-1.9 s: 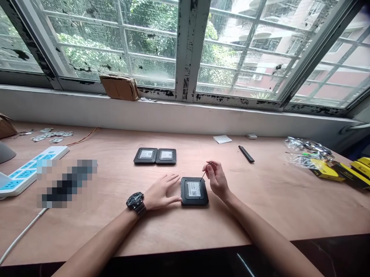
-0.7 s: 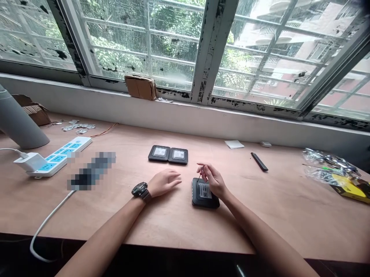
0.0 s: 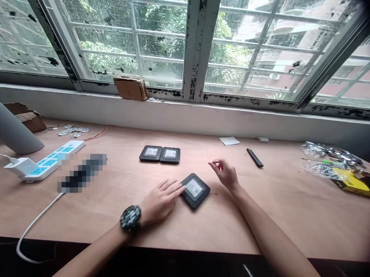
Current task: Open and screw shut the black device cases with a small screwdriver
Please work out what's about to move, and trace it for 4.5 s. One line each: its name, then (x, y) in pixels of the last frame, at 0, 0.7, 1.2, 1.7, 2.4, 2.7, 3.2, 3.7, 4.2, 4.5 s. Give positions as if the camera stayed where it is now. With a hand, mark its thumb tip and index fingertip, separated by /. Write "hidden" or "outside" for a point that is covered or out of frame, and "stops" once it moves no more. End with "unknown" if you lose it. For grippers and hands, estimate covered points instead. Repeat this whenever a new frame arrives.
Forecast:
black device case: (194, 190) (193, 185) (133, 183) (129, 155) (146, 153) (153, 155) (153, 155) (156, 154) stops
black device case: (151, 153) (151, 153) (151, 153) (151, 153) (165, 155) (172, 157) (172, 156) (175, 156) stops
black device case: (170, 155) (170, 155) (170, 155) (170, 155) (184, 156) (191, 158) (194, 158) (189, 188) stops
small red-handled screwdriver: (214, 163) (211, 167) (208, 168) (208, 169) (209, 172) (214, 172) (214, 172) (214, 172) (210, 173) (206, 172)
left hand: (172, 200)/(188, 189) (202, 205)/(205, 181) (138, 194)/(141, 177) (132, 161)/(131, 153) (158, 156)/(152, 150) (165, 161)/(160, 151) (166, 166)/(167, 154) (170, 167)/(170, 154) (173, 166)/(173, 154) (183, 199)/(180, 169)
right hand: (211, 165)/(214, 164) (207, 167)/(209, 168) (205, 170)/(206, 171) (206, 171)/(205, 171) (206, 174)/(206, 176) (205, 170)/(204, 167) (193, 169)/(194, 148) (190, 206)/(188, 173) (209, 175)/(207, 176) (206, 175)/(203, 175)

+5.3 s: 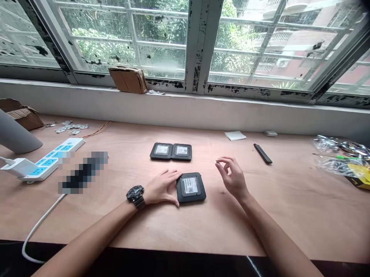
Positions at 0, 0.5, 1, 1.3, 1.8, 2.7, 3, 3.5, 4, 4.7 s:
black device case: (191, 189) (200, 189) (200, 189) (199, 189) (199, 188) (199, 188) (200, 187) (199, 188) (197, 190) (196, 190)
small red-handled screwdriver: (221, 162) (212, 171) (211, 168) (208, 170) (193, 171) (216, 164) (226, 173) stops
left hand: (180, 206)/(185, 173) (187, 207)/(191, 173) (187, 207)/(190, 173) (186, 205)/(188, 173) (179, 194)/(182, 174) (181, 204)/(185, 172) (193, 213)/(193, 171) (191, 209)/(190, 170) (191, 210)/(189, 169) (190, 211)/(193, 171)
right hand: (219, 166)/(217, 162) (217, 171)/(218, 167) (215, 168)/(213, 166) (214, 165)/(208, 163) (198, 164)/(196, 164) (214, 168)/(210, 164) (211, 175)/(208, 171) (195, 181)/(204, 176) (192, 181)/(204, 177) (193, 182)/(202, 178)

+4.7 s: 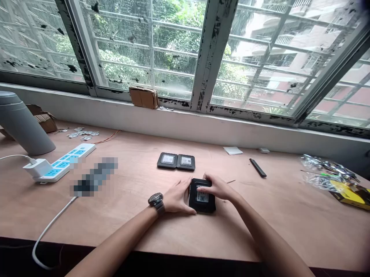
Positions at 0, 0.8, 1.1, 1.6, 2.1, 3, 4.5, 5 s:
black device case: (201, 198) (183, 194) (185, 193) (185, 193) (186, 193) (193, 197) (198, 195) (198, 195)
black case cover: (202, 195) (215, 199) (211, 199) (211, 199) (213, 197) (197, 194) stops
left hand: (196, 216)/(198, 178) (178, 212)/(176, 178) (180, 210)/(179, 176) (171, 211)/(174, 183) (174, 207)/(179, 177) (175, 181)/(177, 173) (188, 210)/(197, 206) (189, 209)/(196, 205)
right hand: (199, 188)/(207, 185) (228, 197)/(224, 199) (226, 200)/(220, 200) (230, 214)/(226, 191) (224, 215)/(222, 182) (188, 206)/(185, 180) (208, 217)/(200, 191) (208, 216)/(200, 191)

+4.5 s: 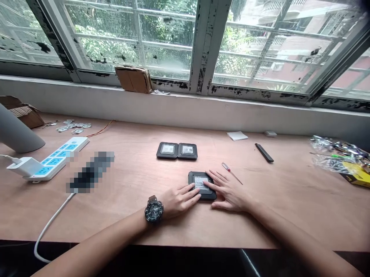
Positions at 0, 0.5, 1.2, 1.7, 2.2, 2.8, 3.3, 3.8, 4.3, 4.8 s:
black device case: (202, 186) (202, 186) (203, 186) (203, 187) (203, 195) (209, 188) stops
small red-handled screwdriver: (230, 172) (230, 172) (230, 172) (230, 172) (228, 163) (221, 165) (219, 173) (205, 171) (203, 172) (224, 162)
left hand: (192, 201)/(201, 197) (193, 201)/(200, 196) (193, 201)/(201, 197) (195, 204)/(201, 198) (194, 212)/(194, 182) (204, 207)/(200, 180) (204, 208)/(199, 181) (186, 195)/(182, 171) (187, 194)/(183, 171) (186, 185)/(188, 172)
right hand: (213, 207)/(204, 182) (213, 206)/(204, 182) (212, 203)/(203, 186) (214, 194)/(206, 179) (226, 164)/(226, 164) (223, 162)/(218, 157) (219, 168)/(217, 162) (210, 160)/(204, 161) (205, 162)/(200, 163) (219, 157)/(226, 159)

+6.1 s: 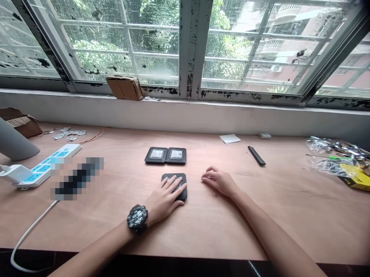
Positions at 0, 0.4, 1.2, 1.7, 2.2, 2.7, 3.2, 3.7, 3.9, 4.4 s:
black device case: (156, 155) (156, 155) (160, 154) (181, 155) stops
black device case: (176, 155) (176, 155) (180, 162) (188, 194) (188, 195) (188, 195) (186, 189) (192, 189) stops
black device case: (175, 187) (136, 175) (141, 154) (162, 152) stops
small red-handled screwdriver: (206, 177) (204, 173) (206, 175) (206, 175) (206, 175) (206, 174) (211, 167) (204, 171) (204, 173) (202, 173)
left hand: (183, 202)/(187, 185) (141, 187)/(145, 173) (150, 159)/(148, 151) (171, 158)/(169, 151) (173, 171)/(174, 161) (175, 180)/(178, 170) (176, 195)/(178, 169) (186, 208)/(186, 171) stops
right hand: (204, 179)/(203, 179) (205, 177)/(204, 175) (179, 180)/(177, 165) (190, 225)/(185, 202) (207, 185)/(201, 174) (207, 176)/(210, 177) (210, 169)/(212, 168) (215, 167)/(210, 164) (212, 171)/(207, 165) (206, 167)/(202, 164)

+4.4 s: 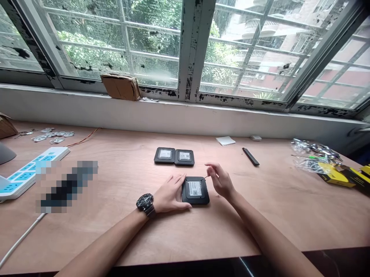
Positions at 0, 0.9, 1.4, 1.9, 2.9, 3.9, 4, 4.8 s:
black device case: (195, 191) (195, 193) (195, 194) (195, 194) (192, 191) (190, 192) (183, 194) (173, 188)
small red-handled screwdriver: (210, 175) (201, 172) (189, 172) (199, 168) (227, 177) stops
black case cover: hidden hidden hidden hidden (192, 189) (193, 190) (194, 188) (202, 185)
left hand: (192, 209)/(190, 173) (188, 216)/(185, 176) (186, 216)/(184, 177) (185, 215)/(185, 177) (190, 208)/(185, 172) (189, 212)/(185, 171) (186, 211)/(180, 172) (169, 207)/(165, 170)
right hand: (210, 169)/(205, 166) (206, 164)/(202, 166) (193, 167)/(189, 170) (200, 164)/(197, 162) (192, 184)/(198, 178) (189, 185)/(196, 180) (191, 181)/(196, 178) (215, 186)/(209, 187)

